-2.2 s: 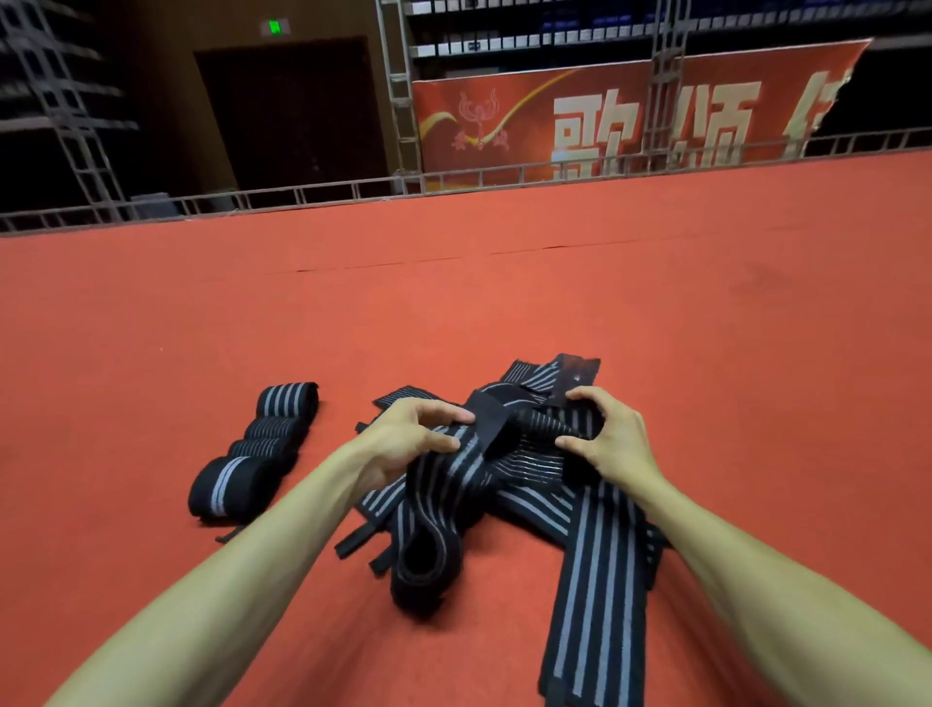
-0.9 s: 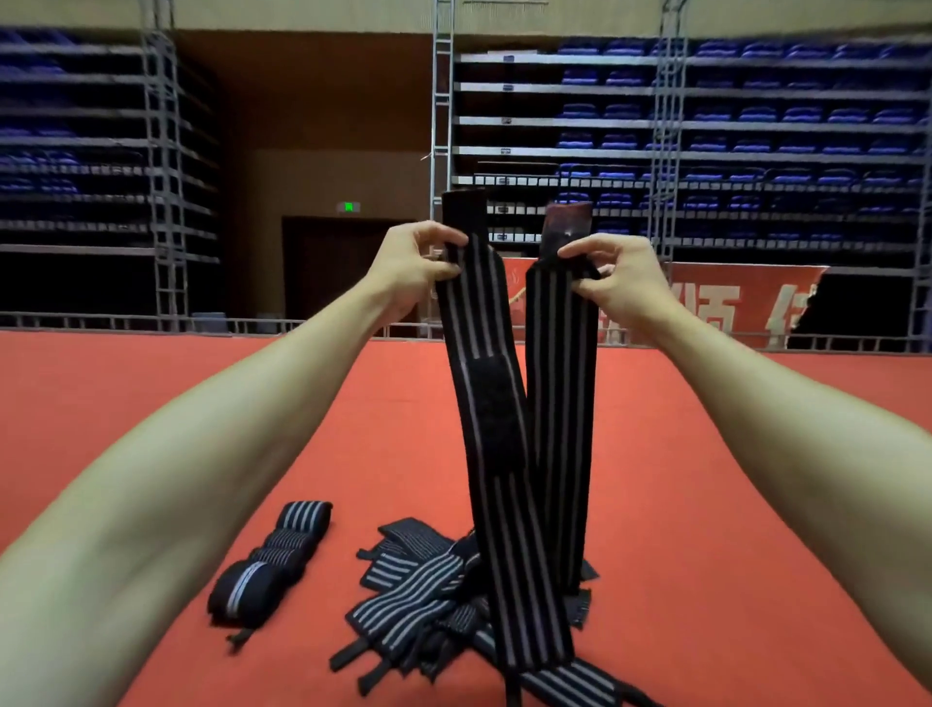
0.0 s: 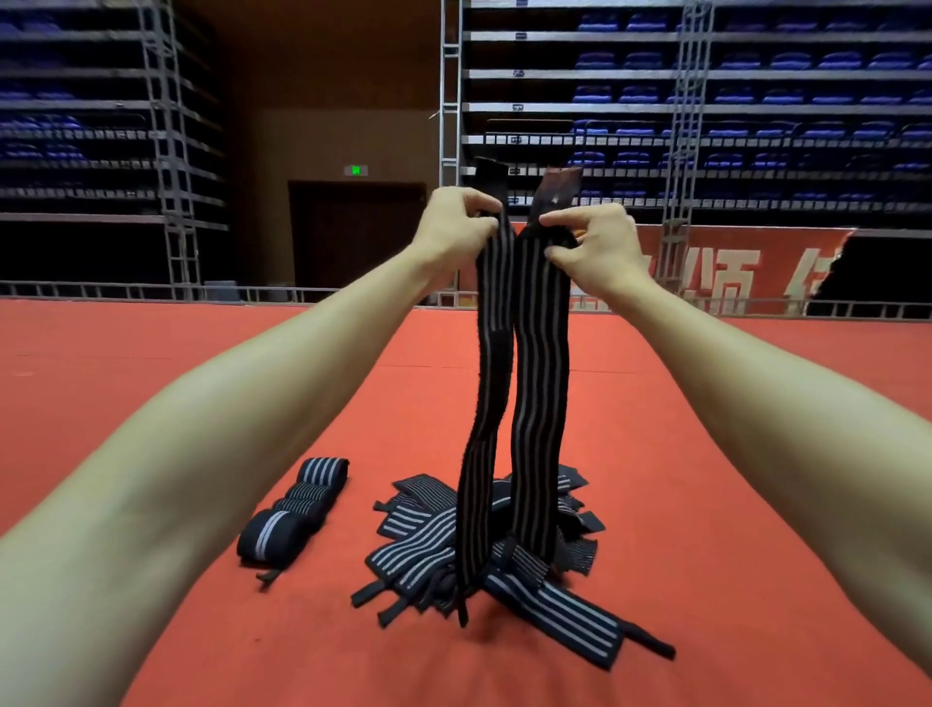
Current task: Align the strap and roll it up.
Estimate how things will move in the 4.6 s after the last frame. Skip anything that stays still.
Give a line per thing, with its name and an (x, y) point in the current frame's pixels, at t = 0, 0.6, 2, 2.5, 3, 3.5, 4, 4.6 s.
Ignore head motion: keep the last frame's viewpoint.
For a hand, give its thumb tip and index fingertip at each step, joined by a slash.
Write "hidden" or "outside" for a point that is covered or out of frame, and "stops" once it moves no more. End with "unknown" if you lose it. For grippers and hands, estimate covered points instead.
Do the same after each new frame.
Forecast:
black strap with grey stripes: (540, 386) (554, 408) (531, 418) (530, 422) (530, 420) stops
left hand: (489, 229)/(501, 215) (529, 269)/(552, 213) (522, 252)/(516, 243) (521, 237)/(515, 228) (512, 228)/(512, 229) (505, 228)/(494, 220) (505, 233)/(517, 224) (510, 237)/(514, 214)
right hand: (551, 247)/(540, 217) (553, 260)/(557, 235) (527, 255)/(536, 256) (545, 228)/(551, 231) (534, 232)/(549, 229) (530, 238)/(536, 229) (533, 232)/(531, 222) (515, 278)/(514, 239)

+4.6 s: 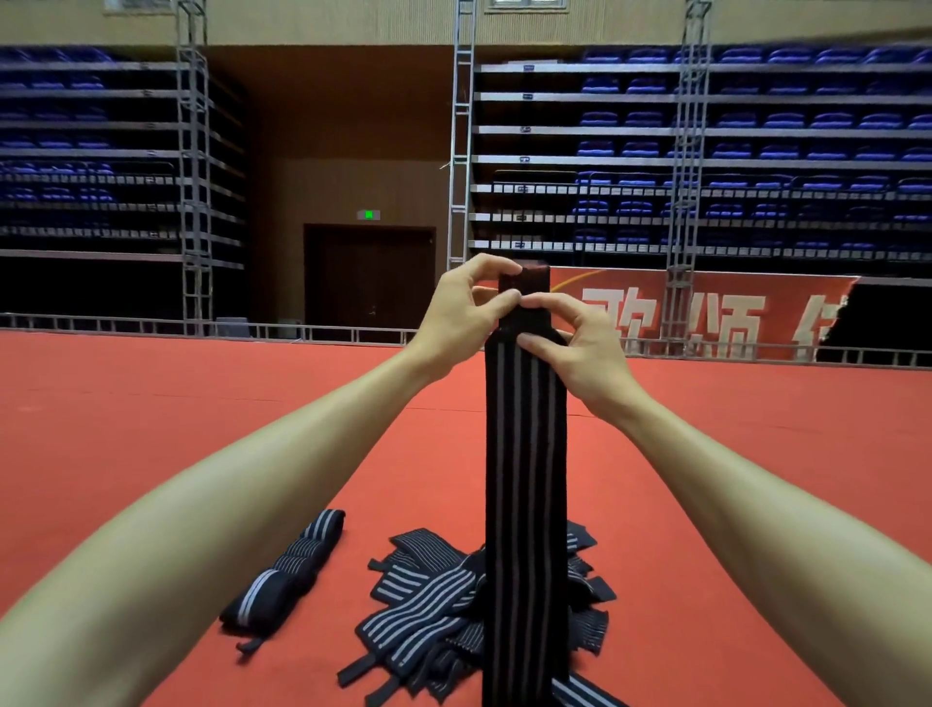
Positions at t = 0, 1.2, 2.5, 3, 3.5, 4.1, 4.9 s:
black strap with grey stripes: (526, 488) (521, 449) (529, 460) (515, 511) (505, 580) (504, 619) (501, 650)
left hand: (514, 296)/(518, 274) (508, 488)/(510, 393) (507, 591)/(524, 501) (501, 651)/(511, 545) outside/(498, 615) outside/(493, 681) (488, 498)/(486, 491)
right hand: (519, 337)/(517, 299) (532, 304)/(543, 260) (545, 317)/(557, 273) (537, 365)/(547, 327) (514, 446)/(518, 409) (502, 489)/(506, 452) (499, 535)/(501, 498)

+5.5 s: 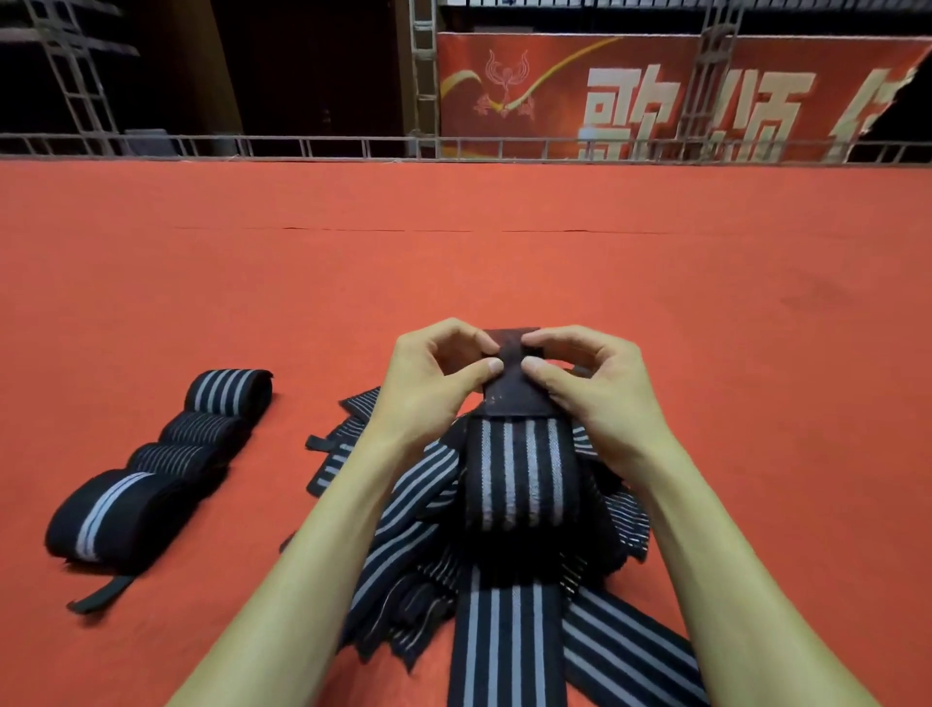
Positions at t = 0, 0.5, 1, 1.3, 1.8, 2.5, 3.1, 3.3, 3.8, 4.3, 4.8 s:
black strap with grey stripes: (518, 510) (520, 491) (514, 475) (509, 472) (518, 468) (511, 466) (500, 452) (502, 450) (503, 440) stops
left hand: (497, 366)/(495, 357) (489, 361)/(473, 341) (488, 348)/(491, 339) (491, 347)/(501, 340) (501, 335)/(498, 338) (496, 350)/(503, 340) (485, 340)/(501, 328) (482, 343)/(507, 332) (496, 339)/(506, 320) (493, 340)/(503, 318) (507, 353)/(505, 333)
right hand: (523, 360)/(523, 343) (507, 369)/(514, 359) (509, 349)/(519, 324) (511, 344)/(514, 324) (514, 344)/(515, 336) (508, 348)/(509, 338) (503, 342)/(494, 335) (499, 343)/(501, 329) (502, 342)/(514, 313) (507, 329)/(504, 324) (512, 344)/(513, 323)

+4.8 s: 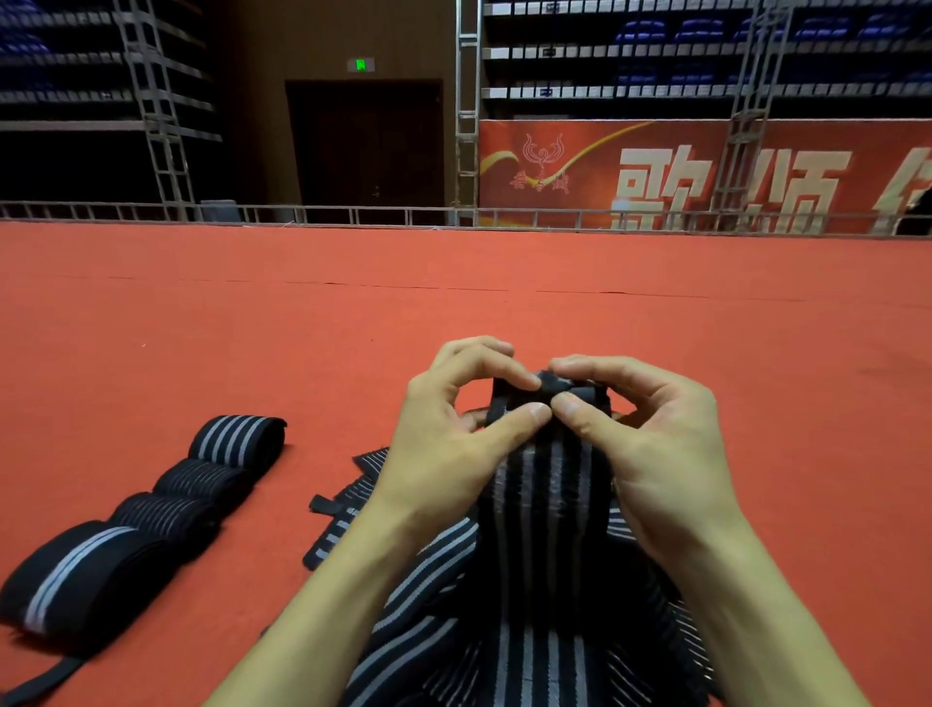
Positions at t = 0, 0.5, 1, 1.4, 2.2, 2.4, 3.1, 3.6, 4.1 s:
black strap with grey stripes: (543, 525) (542, 515) (536, 495) (539, 495) (535, 486) (534, 478) (526, 464) (543, 455) (539, 444)
left hand: (545, 410)/(544, 385) (533, 410)/(528, 371) (525, 406)/(517, 358) (538, 430)/(526, 341) (497, 415)/(534, 367) (542, 411)/(540, 330) (514, 398)/(530, 325) (536, 372)/(524, 340) (527, 382)/(516, 335)
right hand: (551, 400)/(553, 374) (544, 409)/(566, 332) (530, 399)/(555, 320) (531, 408)/(564, 316) (538, 381)/(534, 349) (540, 405)/(566, 333) (567, 370)/(529, 367) (538, 421)/(563, 358) (535, 405)/(556, 331)

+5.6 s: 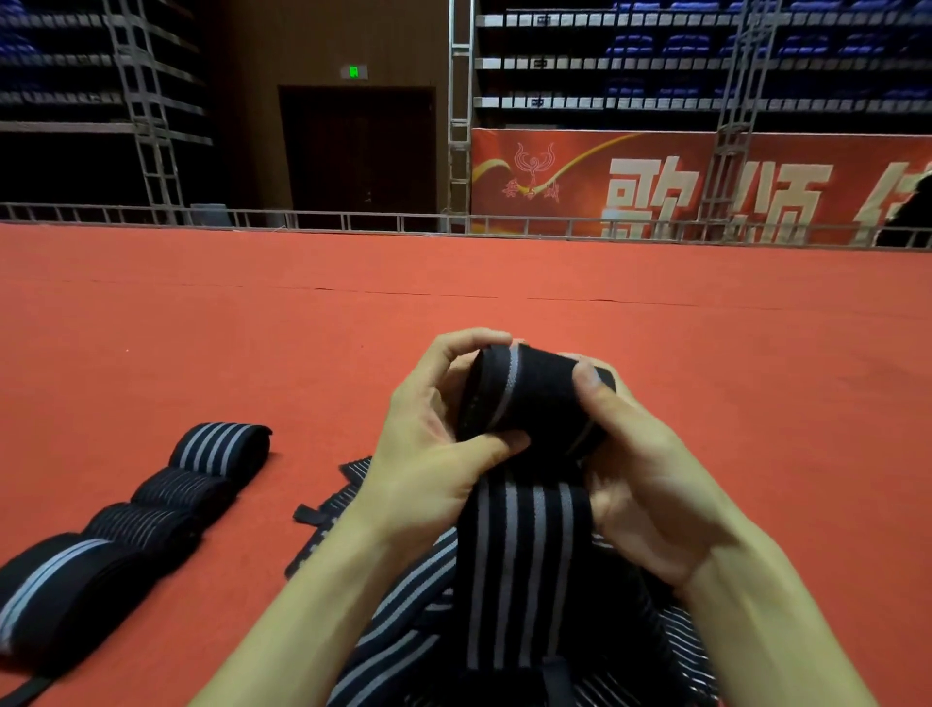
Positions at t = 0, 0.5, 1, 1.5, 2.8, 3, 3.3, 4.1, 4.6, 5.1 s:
black strap with grey stripes: (532, 430) (529, 435) (537, 418) (534, 420) (516, 438) (516, 440) (513, 447) (260, 571) outside outside
left hand: (522, 439)/(515, 349) (521, 385)/(522, 372) (528, 430)/(517, 363) (529, 440)/(524, 369) (515, 483)/(511, 397) (514, 482)/(508, 394) (509, 485)/(505, 398) (236, 639)/(260, 503) outside outside
right hand: (561, 370)/(527, 361) (536, 458)/(552, 387) (535, 434)/(554, 342) (543, 407)/(547, 370) (526, 485)/(532, 394) (524, 493)/(531, 402) (519, 498)/(524, 407) (227, 659)/(295, 516) outside outside

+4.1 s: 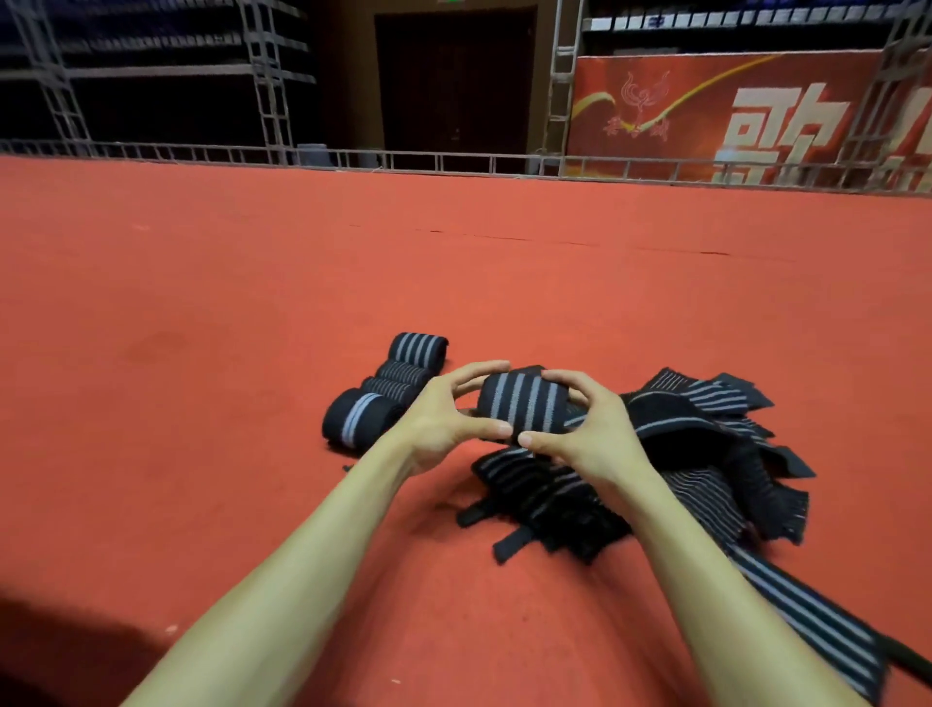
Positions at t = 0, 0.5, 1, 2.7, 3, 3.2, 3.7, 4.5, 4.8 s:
black strap with grey stripes: (521, 405) (326, 465) (321, 462) (315, 467) stops
black striped strap with velcro patch: (532, 469) (532, 469) (532, 469) (532, 469) (572, 442) (580, 443) (580, 449) (512, 486) (518, 482)
left hand: (507, 439)/(510, 372) (311, 495)/(322, 427) (300, 485)/(326, 432) unknown
right hand: (508, 446)/(532, 381) (315, 503)/(353, 437) (302, 485)/(353, 427) (630, 467)/(644, 441) (678, 440)/(687, 406) (671, 445)/(680, 419) (633, 453)/(638, 433) (518, 491)/(542, 465) (520, 494)/(541, 469)

